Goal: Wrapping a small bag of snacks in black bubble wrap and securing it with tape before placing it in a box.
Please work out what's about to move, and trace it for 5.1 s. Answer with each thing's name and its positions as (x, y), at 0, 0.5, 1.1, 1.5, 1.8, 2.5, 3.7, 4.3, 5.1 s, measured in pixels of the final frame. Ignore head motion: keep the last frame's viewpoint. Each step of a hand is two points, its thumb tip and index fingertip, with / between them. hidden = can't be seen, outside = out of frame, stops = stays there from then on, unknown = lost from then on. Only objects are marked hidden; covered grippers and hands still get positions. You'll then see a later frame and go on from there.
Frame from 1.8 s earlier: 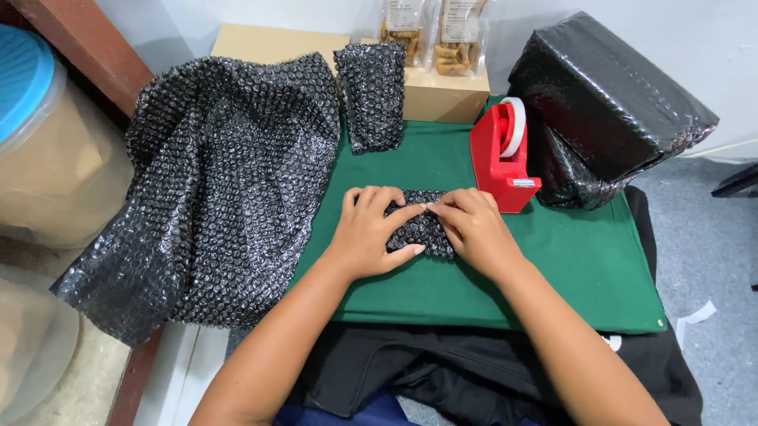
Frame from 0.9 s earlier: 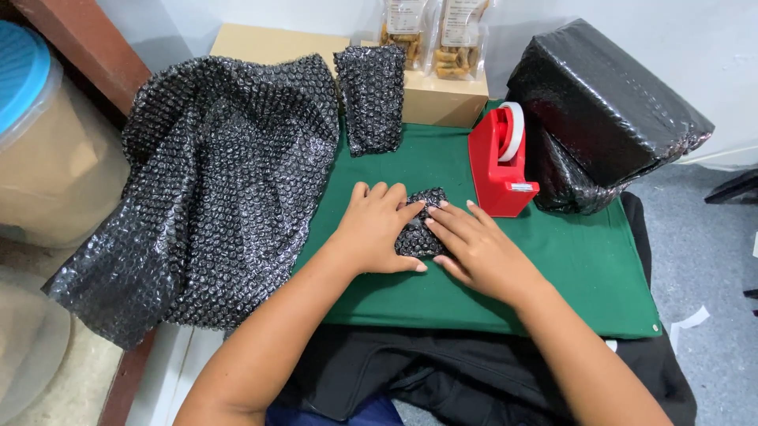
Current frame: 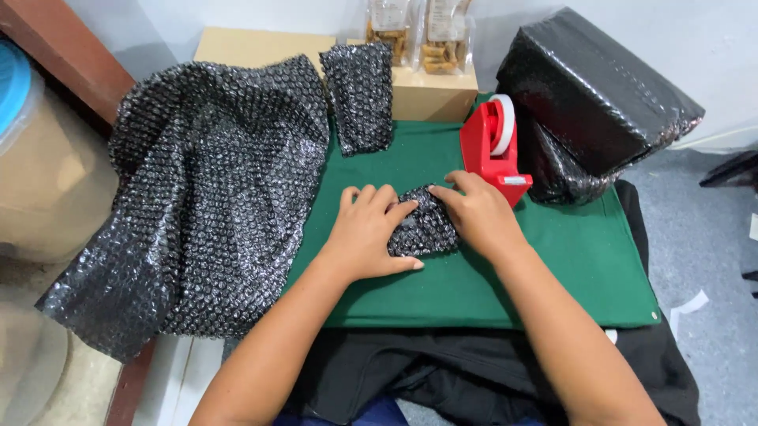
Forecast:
clear tape strip: hidden hidden hidden hidden hidden hidden (524, 199) (463, 231) (424, 223)
left hand: (412, 267)/(411, 206) (410, 264)/(413, 204) (411, 260)/(414, 208) (412, 260)/(413, 209) (413, 260)/(412, 210) (413, 261)/(414, 209) (414, 262)/(413, 210) (419, 255)/(415, 218) (417, 242)/(417, 221)
right hand: (451, 201)/(438, 193) (447, 205)/(445, 201) (447, 206)/(445, 205) (457, 213)/(444, 201) (521, 170)/(519, 156) (518, 161)/(511, 163) (527, 215)/(524, 220) (472, 229)/(471, 232) (447, 224)/(448, 233)

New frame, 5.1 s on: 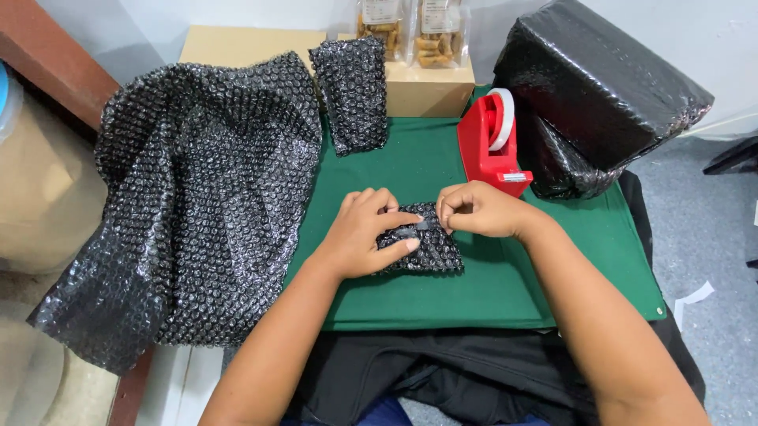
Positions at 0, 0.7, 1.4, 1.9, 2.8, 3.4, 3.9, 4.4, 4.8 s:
left hand: (416, 245)/(416, 224) (414, 224)/(413, 222) (413, 229)/(416, 224) stops
right hand: (447, 225)/(448, 235) (446, 223)/(447, 236) (443, 223)/(452, 236) (442, 224)/(452, 237) (447, 212)/(457, 239) (461, 214)/(461, 231) (471, 219)/(470, 227) (460, 228)/(455, 231) (464, 222)/(459, 232)

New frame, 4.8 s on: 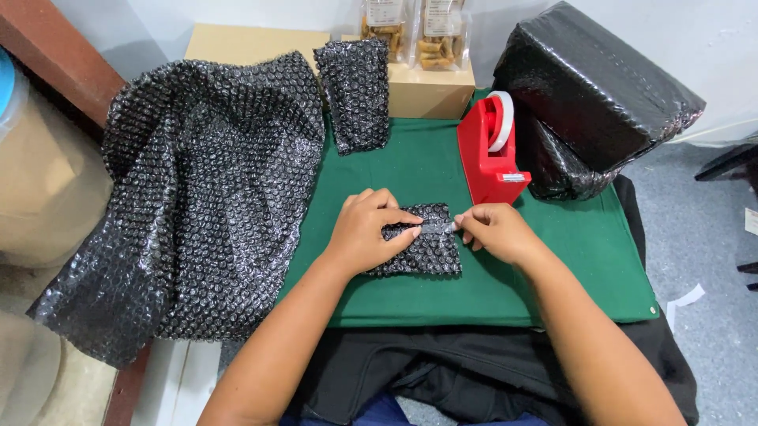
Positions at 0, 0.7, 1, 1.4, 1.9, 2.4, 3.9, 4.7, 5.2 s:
small black bubble-wrapped packet: (413, 241) (406, 237) (404, 235) (402, 189) (399, 171) (424, 140) (432, 157) (421, 160) (415, 163)
clear tape strip: (431, 227) (407, 229) (404, 234) (399, 188) hidden hidden hidden (418, 157) (413, 157)
left hand: (414, 230)/(415, 222) (387, 200)/(389, 193) (355, 176)/(367, 165) (359, 168)/(350, 151) (341, 117)/(357, 123) (438, 172)/(405, 127) (422, 177)/(421, 163) (410, 192)/(405, 187) (398, 194)/(399, 188)
right hand: (462, 220)/(458, 231) (415, 205)/(421, 194) (417, 209)/(418, 183) (435, 168)/(443, 154) (418, 183)/(414, 162) (426, 180)/(441, 152) (443, 173)/(451, 163) (439, 183)/(449, 181) (439, 193)/(447, 193)

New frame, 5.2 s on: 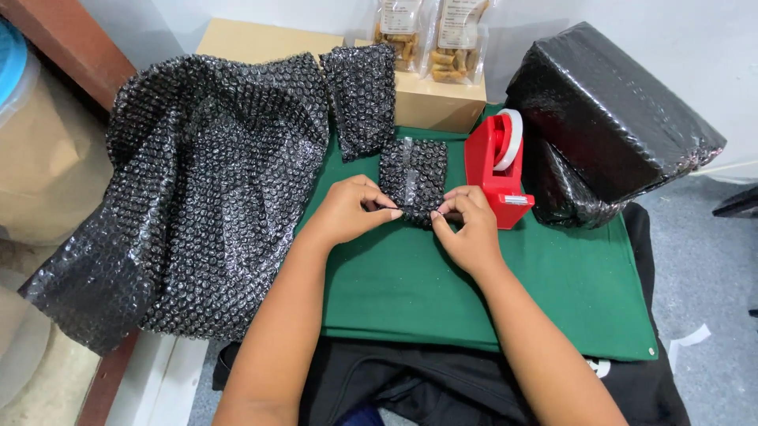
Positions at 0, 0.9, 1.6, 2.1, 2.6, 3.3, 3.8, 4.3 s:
clear tape strip: hidden hidden hidden hidden (524, 220) (449, 241) (411, 208) (412, 208)
left hand: (392, 211)/(394, 204) (391, 209)/(387, 186) stops
right hand: (435, 213)/(443, 213) (435, 208)/(433, 206) (511, 190)/(514, 197) (522, 188)/(516, 180) (529, 241)/(520, 236) (459, 244)/(461, 246) (425, 208)/(434, 218) (428, 204)/(439, 219)

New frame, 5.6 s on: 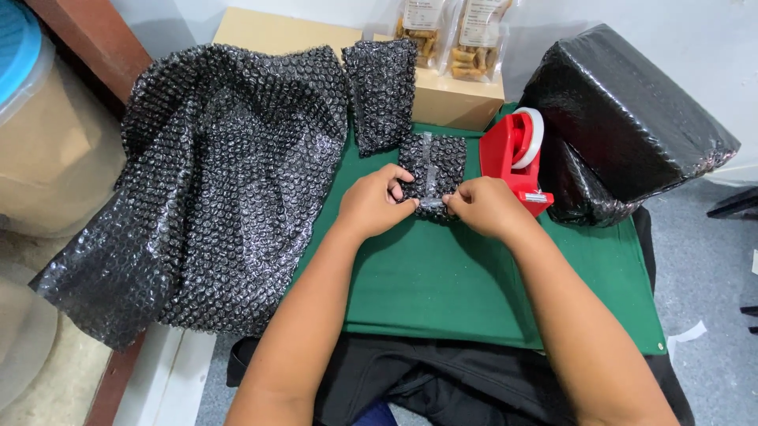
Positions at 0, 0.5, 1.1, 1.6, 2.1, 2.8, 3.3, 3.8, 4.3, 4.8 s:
left hand: (413, 206)/(409, 183) (413, 206)/(411, 183) (413, 206)/(409, 184) (411, 204)/(405, 181) (413, 205)/(407, 182) (413, 204)/(407, 181) (400, 175)/(396, 170) (412, 202)/(411, 193) stops
right hand: (447, 201)/(455, 219) (450, 203)/(462, 210) (447, 185)/(473, 206) (479, 194)/(482, 214) (466, 209)/(464, 218) (474, 217)/(463, 214) (459, 181)/(473, 170) (466, 202)/(478, 180) (540, 193)/(536, 191) (551, 193)/(547, 188)

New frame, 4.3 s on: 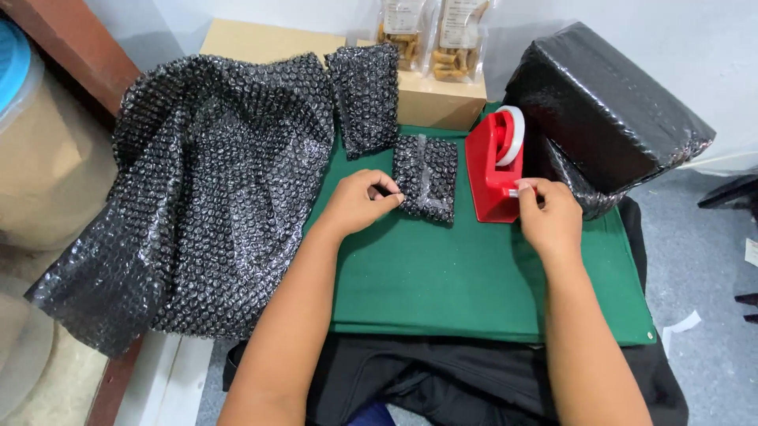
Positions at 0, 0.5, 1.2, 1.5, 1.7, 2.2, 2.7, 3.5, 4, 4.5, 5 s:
small black bubble-wrapped packet: (425, 179) (425, 178) (426, 179) (425, 177) (427, 179) (426, 172) (427, 170) (424, 171) (424, 169) (426, 170) (419, 157)
clear tape strip: hidden hidden (523, 207) (504, 240) (467, 228) (407, 202) (411, 199) (406, 193) (407, 192) (409, 193) hidden
left hand: (396, 200)/(395, 194) (396, 198)/(394, 197) (397, 199)/(391, 195) (395, 196)/(393, 193) (394, 195)/(397, 195) (391, 185)/(397, 194) (398, 197)/(397, 193) (395, 193)/(392, 200) (397, 189)/(391, 187) (388, 185)/(386, 175) (377, 165)/(398, 147)
right hand: (524, 189)/(520, 188) (532, 189)/(529, 184) (524, 216)/(522, 217) (514, 243)/(507, 240) (479, 236)/(474, 235) (418, 206)/(417, 208) (419, 204)/(417, 206) (417, 194)/(427, 207) (416, 193)/(451, 189) (431, 187)/(453, 165) (450, 193)/(444, 148)

